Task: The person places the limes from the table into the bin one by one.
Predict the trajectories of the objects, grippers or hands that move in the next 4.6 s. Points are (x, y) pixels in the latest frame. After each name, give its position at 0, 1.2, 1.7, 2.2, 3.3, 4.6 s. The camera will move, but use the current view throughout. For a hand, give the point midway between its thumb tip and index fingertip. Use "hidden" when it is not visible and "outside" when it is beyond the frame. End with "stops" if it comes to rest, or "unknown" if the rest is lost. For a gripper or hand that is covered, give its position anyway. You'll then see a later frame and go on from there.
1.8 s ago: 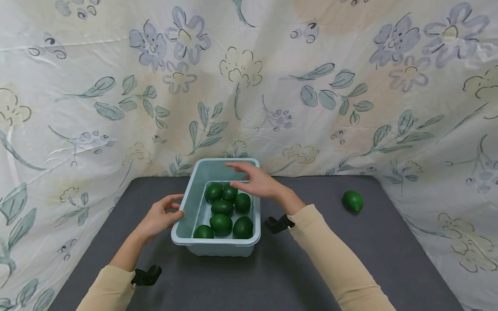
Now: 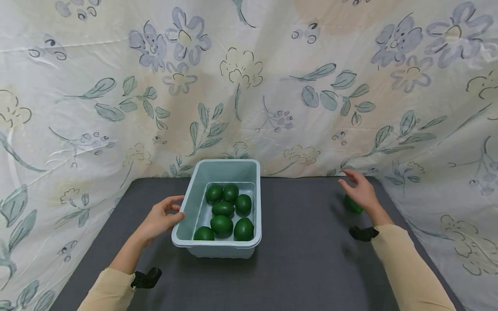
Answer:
green lime: (353, 204) (355, 200) (353, 195) (340, 186) (304, 175) (256, 176)
right hand: (344, 175) (356, 196) (355, 190) (340, 181) (302, 172) (254, 174)

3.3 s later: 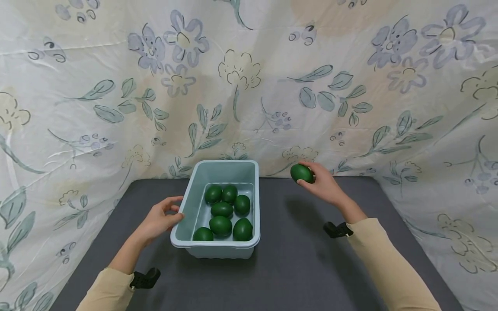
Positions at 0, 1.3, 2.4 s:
green lime: (302, 175) (254, 175) (231, 184)
right hand: (300, 172) (252, 175) (227, 184)

